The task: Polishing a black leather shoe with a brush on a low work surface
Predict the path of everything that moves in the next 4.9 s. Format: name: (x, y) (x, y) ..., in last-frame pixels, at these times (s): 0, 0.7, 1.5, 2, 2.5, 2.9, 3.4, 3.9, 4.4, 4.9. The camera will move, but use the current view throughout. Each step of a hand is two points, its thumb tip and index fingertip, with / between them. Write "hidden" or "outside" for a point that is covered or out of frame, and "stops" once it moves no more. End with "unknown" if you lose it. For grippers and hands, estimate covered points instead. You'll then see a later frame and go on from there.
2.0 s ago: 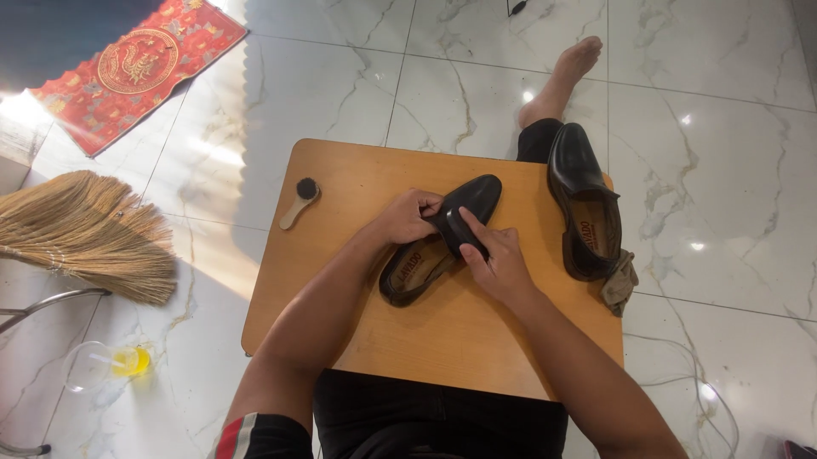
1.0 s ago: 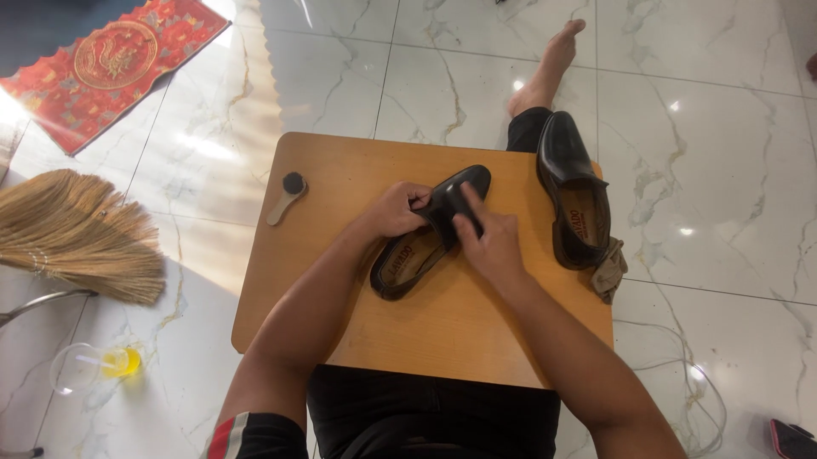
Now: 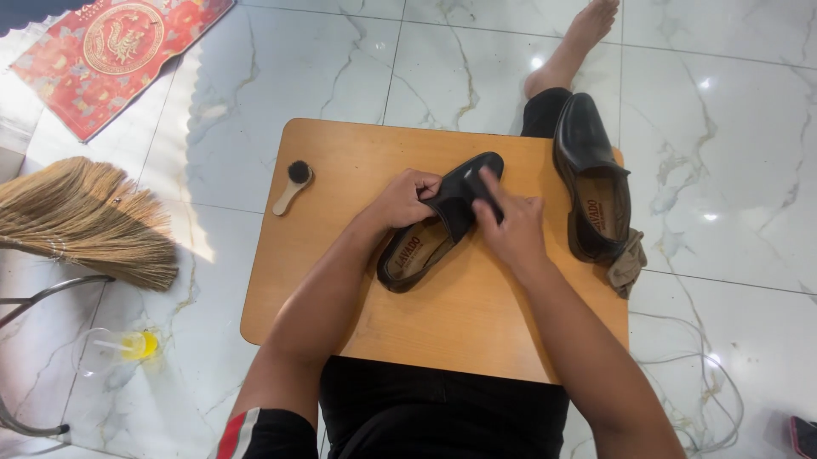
black oval shoe brush: (483, 194) (490, 185) (493, 180) (462, 216) (463, 215) (503, 223) (506, 230) stops
right hand: (475, 206)/(481, 169) (480, 200)/(483, 167) (484, 197)/(488, 161) (459, 227)/(461, 188) (460, 224)/(465, 186) (477, 241)/(514, 205) outside unknown

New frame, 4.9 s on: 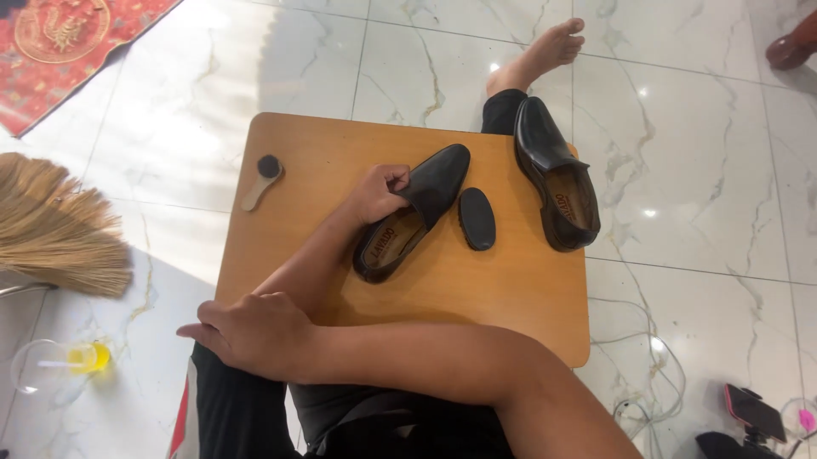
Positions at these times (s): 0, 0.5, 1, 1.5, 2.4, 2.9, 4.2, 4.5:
black oval shoe brush: (476, 218) (476, 218) (474, 216) (448, 198) (458, 181) (431, 218) (435, 202) (455, 182)
left hand: (407, 201)/(391, 194) (399, 202)/(386, 195) (404, 195)/(391, 188) (402, 202)/(411, 183) stops
right hand: (191, 333)/(230, 338) (481, 400)/(464, 397) (453, 242)/(485, 198) (432, 208)/(440, 173) (441, 195)/(448, 159) (430, 219)/(425, 185) (435, 211)/(433, 175) (445, 195)/(443, 161)

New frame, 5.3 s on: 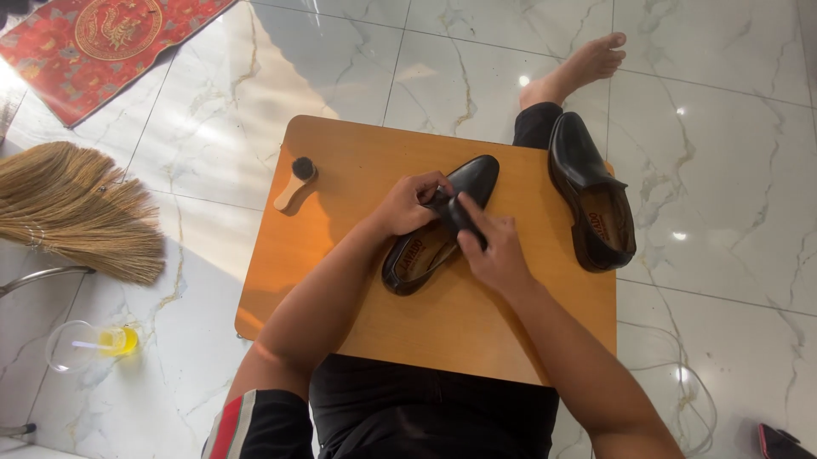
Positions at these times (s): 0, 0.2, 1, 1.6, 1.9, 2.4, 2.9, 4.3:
black oval shoe brush: (465, 223) (494, 188) (471, 203) (490, 191) (473, 204) (481, 198) (462, 227) (460, 225)
right hand: (464, 230)/(462, 192) (483, 202)/(484, 170) (467, 212)/(473, 178) (481, 205)/(481, 174) (470, 219)/(468, 186) (475, 208)/(479, 174) (459, 234)/(459, 197) (460, 227)/(459, 193)

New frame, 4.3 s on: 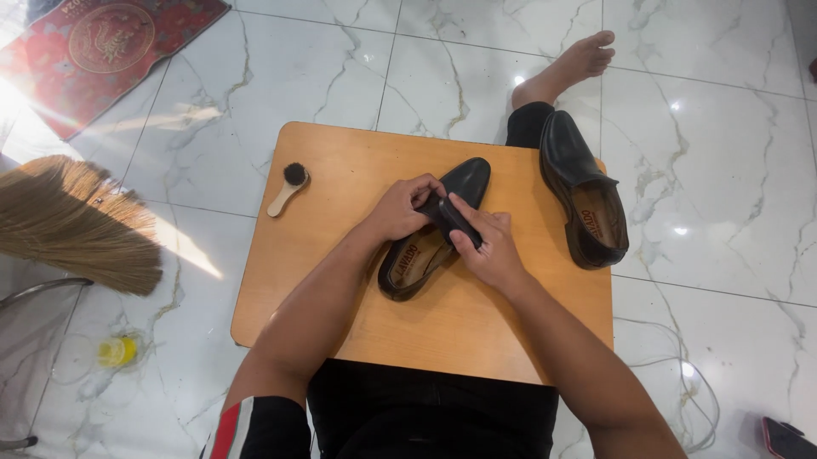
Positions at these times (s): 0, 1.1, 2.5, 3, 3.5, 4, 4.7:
black oval shoe brush: (457, 223) (463, 215) (469, 207) (468, 201) (453, 220) (481, 191) (489, 188)
right hand: (457, 226)/(455, 191) (463, 226)/(462, 191) (465, 220)/(464, 185) (466, 214)/(467, 176) (453, 234)/(453, 196) (472, 210)/(473, 175) (476, 204)/(480, 173)

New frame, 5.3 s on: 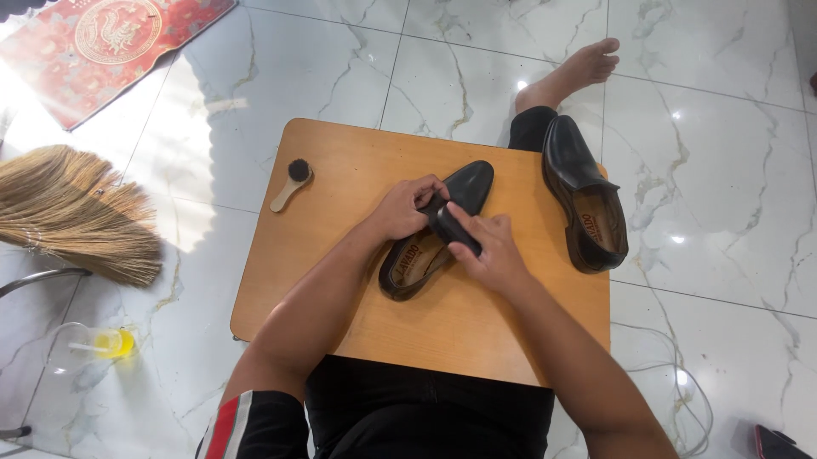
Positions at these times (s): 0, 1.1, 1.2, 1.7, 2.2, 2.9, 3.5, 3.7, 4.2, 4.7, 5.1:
black oval shoe brush: (454, 231) (453, 226) (471, 208) (482, 192) (451, 225) (457, 218) (491, 190) (454, 228) (481, 196) (467, 200) (457, 212)
right hand: (452, 239)/(452, 199) (452, 236)/(451, 196) (468, 221)/(465, 185) (474, 204)/(476, 171) (453, 234)/(453, 195) (456, 231)/(457, 191) (475, 208)/(478, 174) (453, 235)/(454, 197) (469, 212)/(473, 177) (463, 211)/(468, 175) (452, 224)/(455, 186)

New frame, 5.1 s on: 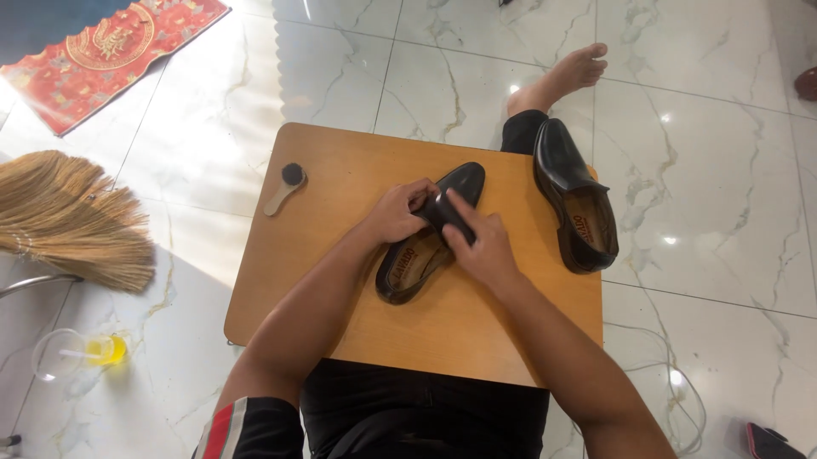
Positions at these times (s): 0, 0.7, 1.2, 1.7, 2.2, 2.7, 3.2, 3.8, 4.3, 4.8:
black oval shoe brush: (452, 218) (467, 203) (446, 235) (465, 209) (482, 193) (454, 218) (445, 233) (482, 193) (453, 223) (455, 224)
right hand: (447, 230)/(450, 193) (460, 213)/(465, 181) (446, 241)/(447, 203) (466, 220)/(459, 190) (476, 205)/(473, 176) (454, 226)/(453, 191) (445, 239)/(442, 200) (477, 205)/(474, 176) (454, 229)/(450, 196) (457, 231)/(453, 201)

